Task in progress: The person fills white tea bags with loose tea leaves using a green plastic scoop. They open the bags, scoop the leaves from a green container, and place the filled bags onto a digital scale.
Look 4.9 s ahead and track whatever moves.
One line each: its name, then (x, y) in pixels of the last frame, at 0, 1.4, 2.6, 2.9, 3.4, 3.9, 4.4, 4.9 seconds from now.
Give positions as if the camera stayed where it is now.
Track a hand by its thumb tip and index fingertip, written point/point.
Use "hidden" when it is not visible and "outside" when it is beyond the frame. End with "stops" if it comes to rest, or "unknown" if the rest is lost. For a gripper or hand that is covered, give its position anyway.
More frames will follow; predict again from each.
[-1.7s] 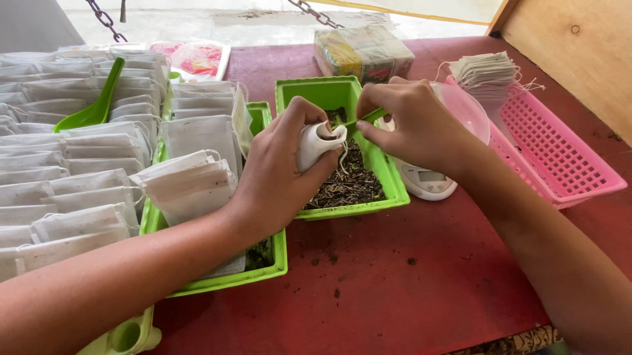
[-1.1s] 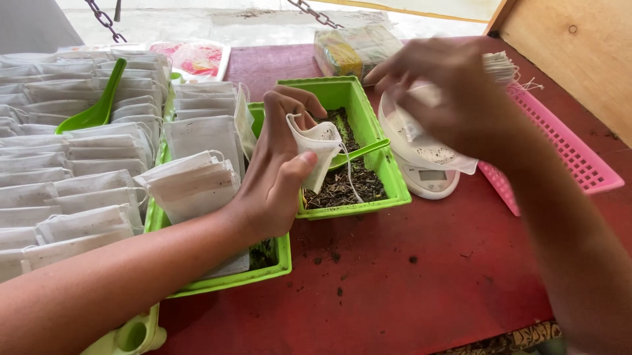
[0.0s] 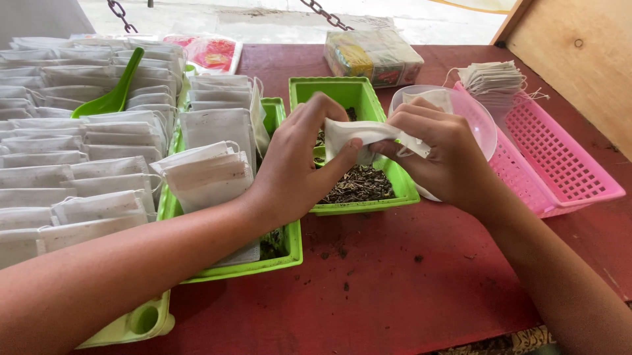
white tea bag with leaves: (352, 141) (339, 156) (339, 156) (339, 156) (339, 156) (339, 156) (378, 117) (396, 104)
white tea bag with leaves: (427, 106) (440, 100) (278, 158) (276, 159) hidden hidden hidden hidden
left hand: (357, 142)/(341, 127) (356, 117)/(349, 83) (242, 122)/(250, 129) (240, 142)/(257, 150) (234, 145)/(250, 148) (329, 171)/(337, 122) (272, 165)/(279, 169) (311, 155)/(278, 131)
right hand: (371, 150)/(376, 145) (466, 93)/(477, 77) (350, 171)/(326, 137) (350, 176)/(327, 144) (371, 149)/(349, 137) (362, 155)/(355, 148) (389, 127)/(417, 119) (399, 123)/(411, 125)

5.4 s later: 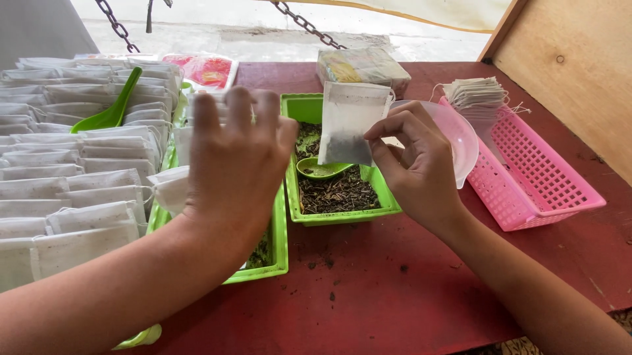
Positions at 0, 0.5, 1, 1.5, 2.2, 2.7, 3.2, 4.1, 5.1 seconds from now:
white tea bag with leaves: (352, 123) (348, 124) (338, 123) (341, 118) (337, 114) (346, 110) (352, 112) (334, 110) (342, 131)
left hand: (241, 150)/(261, 124) (335, 164)/(301, 77) (324, 153)/(321, 147) (331, 159)/(329, 153) (331, 159)/(319, 156) (331, 153)/(320, 155) (335, 154)/(327, 154) (337, 164)/(324, 148) (337, 165)/(324, 156)
right hand: (371, 141)/(368, 139) (364, 146)/(367, 144) (354, 153)/(366, 133) (352, 150)/(344, 142) (347, 160)/(337, 142) (349, 159)/(342, 139) (352, 157)/(352, 167) (350, 154)/(348, 159) (349, 165)/(336, 156)

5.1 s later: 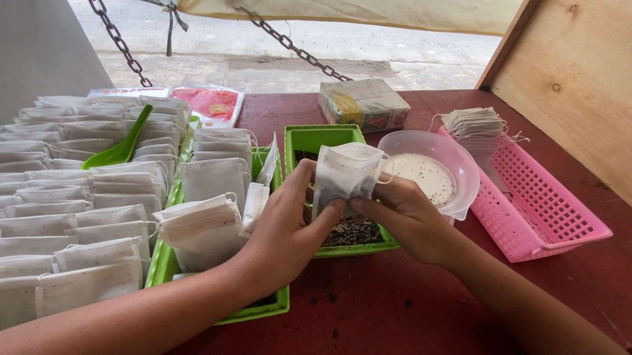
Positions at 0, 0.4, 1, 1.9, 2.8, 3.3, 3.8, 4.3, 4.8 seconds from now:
white tea bag with leaves: (346, 178) (345, 184) (350, 181) (356, 195) (361, 172) (356, 165) (356, 162) (361, 158) (361, 162)
left hand: (341, 203)/(329, 194) (339, 195)/(333, 191) (334, 189)/(326, 196) (343, 199)/(332, 200) (341, 198)/(337, 192) (349, 212)/(345, 193) (345, 204)/(334, 202) (351, 205)/(332, 208) (353, 211)/(331, 209)
right hand: (354, 202)/(340, 192) (354, 208)/(343, 194) (358, 194)/(339, 180) (350, 213)/(344, 212) (351, 218)/(350, 213) (359, 201)/(359, 223) (362, 203)/(358, 225) (372, 192)/(359, 221) (364, 204)/(355, 222)

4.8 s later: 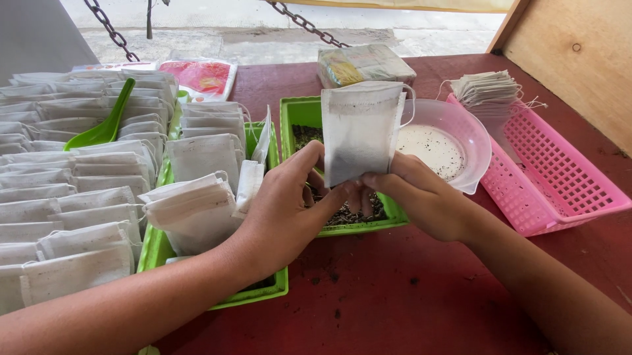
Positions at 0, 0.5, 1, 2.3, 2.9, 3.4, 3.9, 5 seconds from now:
white tea bag with leaves: (360, 132) (377, 124) (382, 120) (388, 106) (386, 106) (362, 128) (356, 122) (354, 155)
left hand: (352, 187)/(328, 186) (351, 186)/(339, 182) (350, 183)/(340, 187) (352, 184)/(335, 160) (333, 173)/(336, 175) (349, 177)/(338, 180) (340, 173)/(330, 173) (342, 175)/(327, 177)
right hand: (364, 179)/(355, 199) (385, 164)/(365, 182) (385, 161)/(367, 179) (377, 154)/(366, 176) (376, 155)/(358, 166) (373, 172)/(355, 182) (365, 165)/(358, 182) (361, 174)/(359, 202)

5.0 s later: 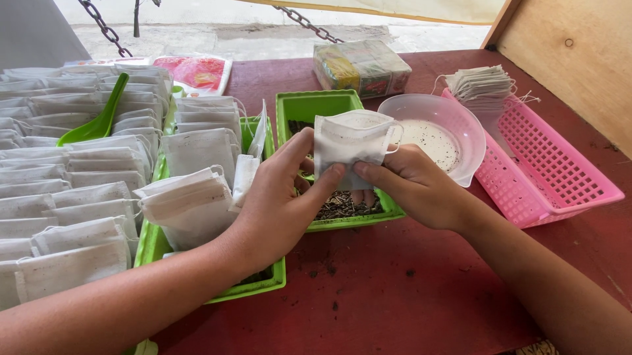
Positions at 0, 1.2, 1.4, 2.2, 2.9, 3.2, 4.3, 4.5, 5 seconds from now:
white tea bag with leaves: (351, 148) (350, 147) (354, 149) (354, 147) (352, 159) (351, 159) (346, 161) (321, 179) (271, 219)
left hand: (339, 168)/(325, 170) (337, 169)/(329, 166) (338, 171)/(326, 167) (337, 169)/(335, 156) (333, 166)/(317, 173) (332, 164)/(318, 173) (332, 169)/(326, 163) (315, 183)/(304, 168) (250, 222)/(236, 213)
right hand: (358, 167)/(356, 195) (361, 172)/(350, 188) (363, 164)/(354, 195) (357, 160)/(349, 177) (353, 169)/(365, 182) (349, 172)/(364, 185) (356, 166)/(348, 168) (345, 173)/(331, 148) (355, 163)/(353, 148)

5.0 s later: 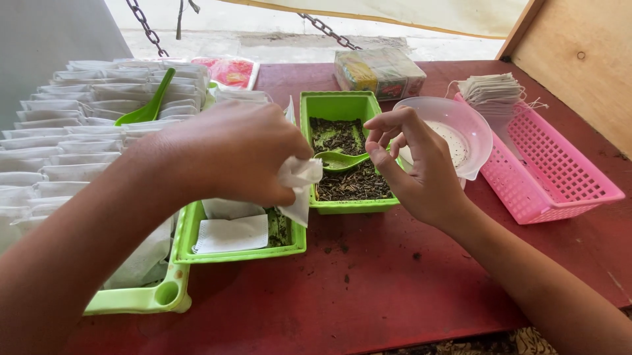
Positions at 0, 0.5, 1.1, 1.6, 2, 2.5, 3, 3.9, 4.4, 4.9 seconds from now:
white tea bag with leaves: (299, 185) (294, 205) (276, 220) (269, 218) stops
left hand: (281, 188)/(269, 180) (280, 214)/(257, 204) (269, 210)/(260, 192) (304, 151)/(311, 118) (303, 125)/(262, 146) (312, 133)/(274, 155) (465, 115)/(460, 109) (493, 77)/(494, 75) (481, 78)/(489, 87) unknown
right hand: (371, 144)/(371, 131) (369, 145)/(366, 141) (375, 140)/(374, 142) (373, 140)/(371, 143) (372, 144)/(370, 147) (467, 83)/(472, 79) (540, 115)/(516, 115) (532, 106)/(538, 105) (535, 106)/(540, 105) (552, 73)/(559, 71)

